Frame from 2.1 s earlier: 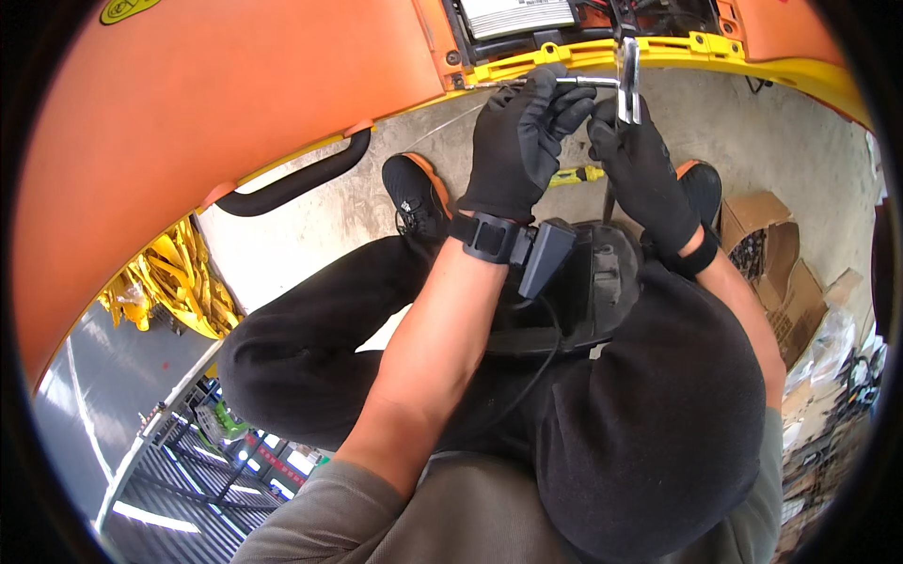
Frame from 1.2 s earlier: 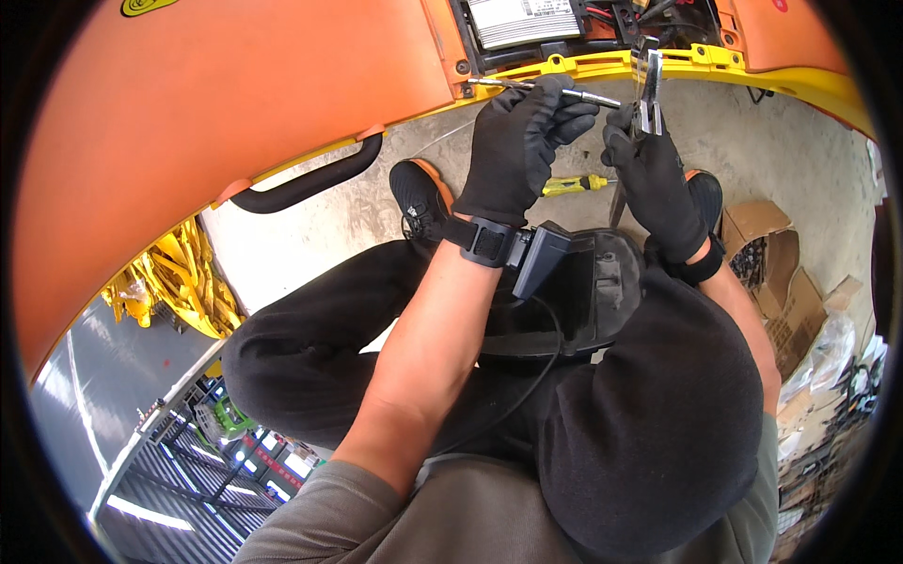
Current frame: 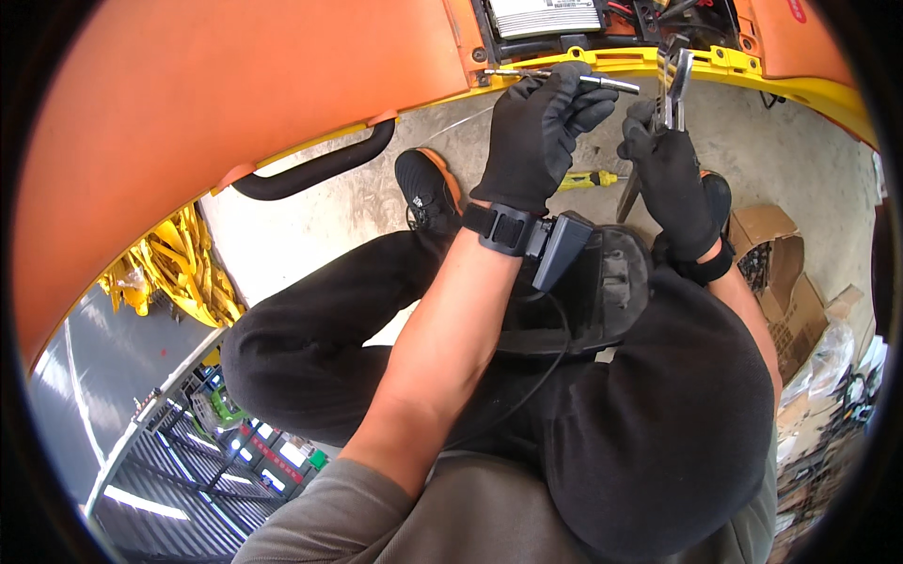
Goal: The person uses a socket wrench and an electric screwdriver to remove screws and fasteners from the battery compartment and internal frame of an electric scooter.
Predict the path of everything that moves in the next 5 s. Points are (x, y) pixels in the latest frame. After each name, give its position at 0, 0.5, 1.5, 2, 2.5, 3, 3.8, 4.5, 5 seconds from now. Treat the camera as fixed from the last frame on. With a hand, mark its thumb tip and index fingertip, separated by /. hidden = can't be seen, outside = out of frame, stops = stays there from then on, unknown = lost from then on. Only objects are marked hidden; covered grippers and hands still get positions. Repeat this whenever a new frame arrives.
long thin metal socket rod: (567, 76) (555, 74) (568, 92) (565, 95) (572, 87) (576, 94) (564, 85) (567, 86) (569, 94)
large adjustable wrench: (663, 134) (658, 130) (648, 139) (646, 143) (666, 134) (673, 137) (656, 137) (659, 140) (665, 145)
left hand: (558, 72)/(584, 69) (550, 72)/(577, 71) (560, 87)/(585, 88) (559, 87)/(583, 87) (563, 85)/(587, 85) (568, 87)/(593, 87) (562, 75)/(585, 72) (562, 76)/(585, 73) (564, 91)/(589, 93)
right hand: (624, 133)/(630, 123) (626, 123)/(624, 117) (627, 147)/(627, 123) (626, 154)/(620, 128) (631, 152)/(630, 126) (633, 143)/(636, 127) (624, 136)/(624, 126) (628, 137)/(629, 125) (634, 146)/(637, 133)

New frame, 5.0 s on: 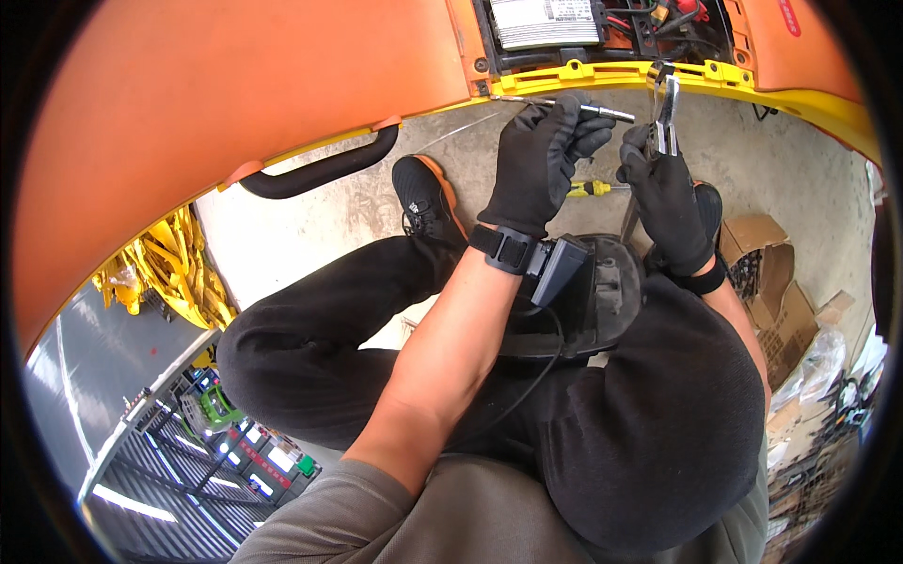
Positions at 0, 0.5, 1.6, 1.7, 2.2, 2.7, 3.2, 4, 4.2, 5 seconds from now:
long thin metal socket rod: (567, 104) (570, 98) (571, 99) (566, 104) (568, 103) (570, 101) (592, 110) (673, 182) (615, 181) (609, 219)
large adjustable wrench: (659, 155) (652, 149) (656, 149) (653, 152) (671, 150) (673, 150) (696, 150) (773, 297) (731, 349) (677, 348)
left hand: (563, 101)/(587, 104) (561, 94)/(583, 93) (560, 95)/(583, 94) (561, 97)/(583, 96) (560, 98)/(582, 96) (567, 94)/(590, 95) (588, 102)/(608, 108) (667, 202)/(679, 186) (596, 191)/(589, 189) (578, 191)/(577, 193)
right hand: (629, 156)/(631, 144) (631, 145)/(632, 131) (624, 151)/(623, 138) (622, 155)/(621, 144) (624, 152)/(624, 140) (635, 150)/(637, 137) (668, 147)/(667, 130) (746, 290)/(741, 288) (704, 345)/(708, 347) (682, 336)/(681, 343)

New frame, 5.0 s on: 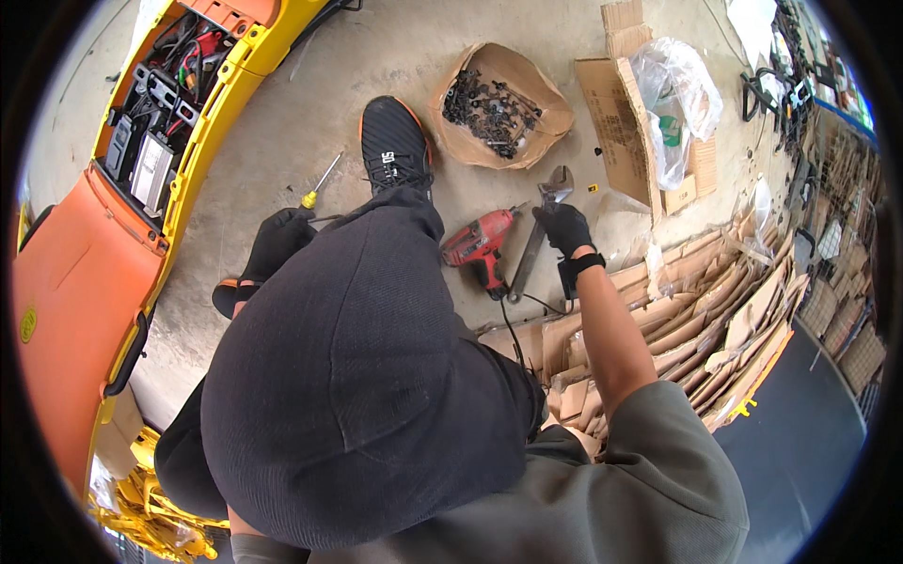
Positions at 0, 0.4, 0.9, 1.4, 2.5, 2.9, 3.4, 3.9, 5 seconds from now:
left hand: (305, 217)/(310, 217) (292, 216)/(295, 214) (309, 217)/(310, 221) (308, 221)/(313, 228) (318, 212)/(324, 219) (319, 219)/(323, 224) (320, 229)/(322, 233) (316, 231)/(317, 235) (321, 229)/(324, 232)
right hand: (535, 211)/(547, 216) (548, 212)/(552, 222) (538, 367)/(534, 362) (511, 116)/(518, 117) (510, 121)/(518, 125) (465, 121)/(484, 111) (498, 106)/(498, 104) (499, 93)/(495, 88) (461, 97)/(465, 99)

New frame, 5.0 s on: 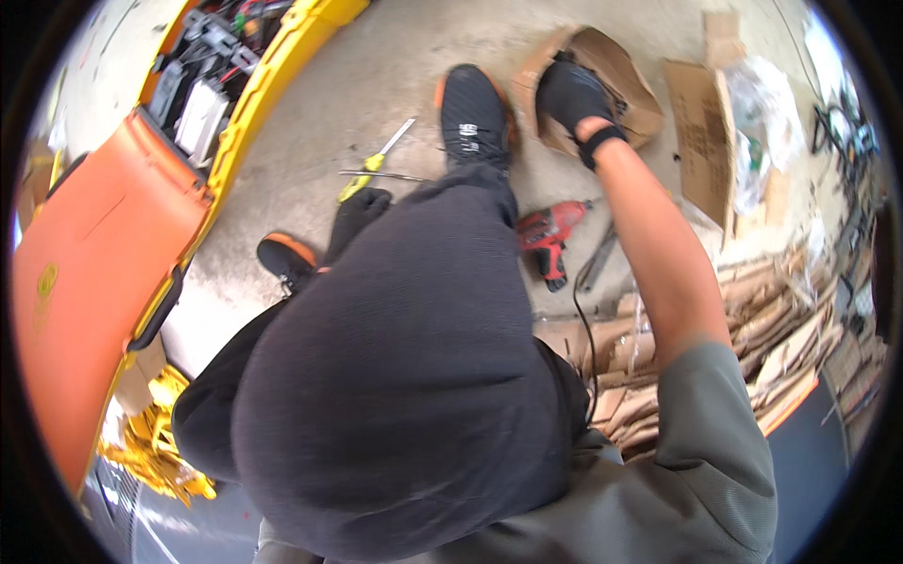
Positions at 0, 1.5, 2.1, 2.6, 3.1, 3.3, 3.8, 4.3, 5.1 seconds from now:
red cordless electric screwdriver: (550, 230) hidden hidden hidden hidden hidden (142, 172) (142, 176) (176, 169)
left hand: (370, 199)/(372, 201) (304, 142)/(322, 149) (284, 174)/(299, 165) (235, 185)/(245, 173) (212, 186)/(216, 174) (201, 202)/(201, 186) (182, 220)/(179, 203) (187, 217)/(184, 202) (221, 206)/(206, 180)
right hand: (534, 70)/(538, 72) (564, 171)/(559, 162) (617, 252)/(619, 243) (647, 241)/(650, 221) unknown

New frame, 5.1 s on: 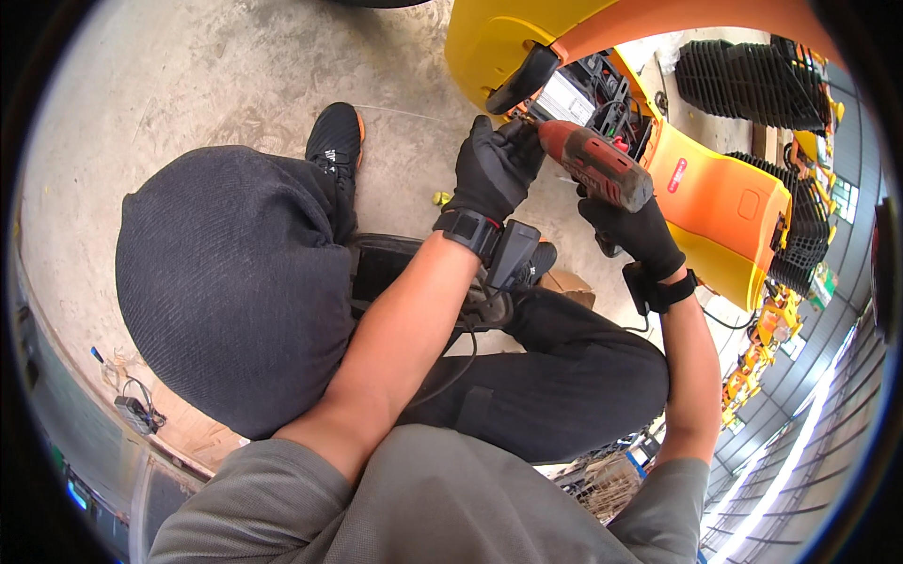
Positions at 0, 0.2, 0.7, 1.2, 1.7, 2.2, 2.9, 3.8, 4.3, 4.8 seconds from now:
red cordless electric screwdriver: (598, 169) (595, 162) (598, 145) stops
left hand: (478, 115)/(521, 119) (480, 110)/(526, 115) (433, 82)/(443, 83) (438, 50)/(458, 52) (438, 49)/(456, 48) (434, 49)/(458, 50) (438, 51)/(462, 52) (436, 51)/(462, 52) (467, 42)/(478, 35) (464, 50)/(488, 49)
right hand: (586, 206)/(588, 165) (584, 198)/(583, 164) (583, 184)/(580, 167) (578, 178)/(577, 169) stops

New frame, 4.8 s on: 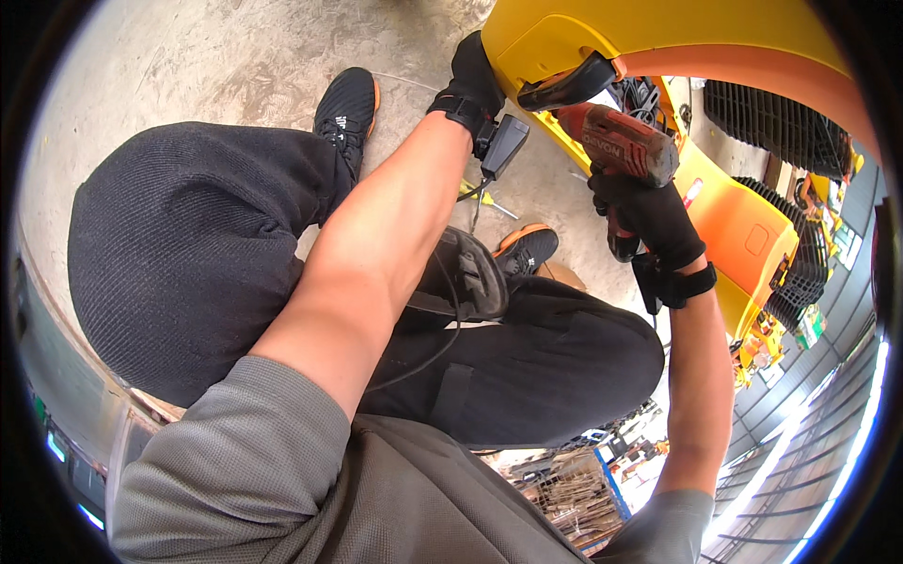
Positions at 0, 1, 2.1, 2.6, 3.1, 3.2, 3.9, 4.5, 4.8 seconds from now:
red cordless electric screwdriver: (621, 148) (628, 152) (618, 152) (627, 151) (657, 164) (667, 175) (613, 305) hidden hidden
left hand: (498, 30)/(523, 32) (501, 45)/(513, 46) (496, 12)/(514, 17) (495, 12)/(513, 16) (495, 99)/(503, 110) (517, 103)/(520, 114) (528, 94)/(510, 105) (506, 89)/(509, 79) (510, 93)/(513, 84)
right hand: (602, 182)/(602, 168) (607, 186)/(605, 171) (593, 188)/(595, 175) (605, 187)/(610, 174) (632, 193)/(632, 183) (644, 209)/(646, 201) (586, 332)/(589, 323) (470, 367)/(473, 361) (467, 366)/(469, 361)

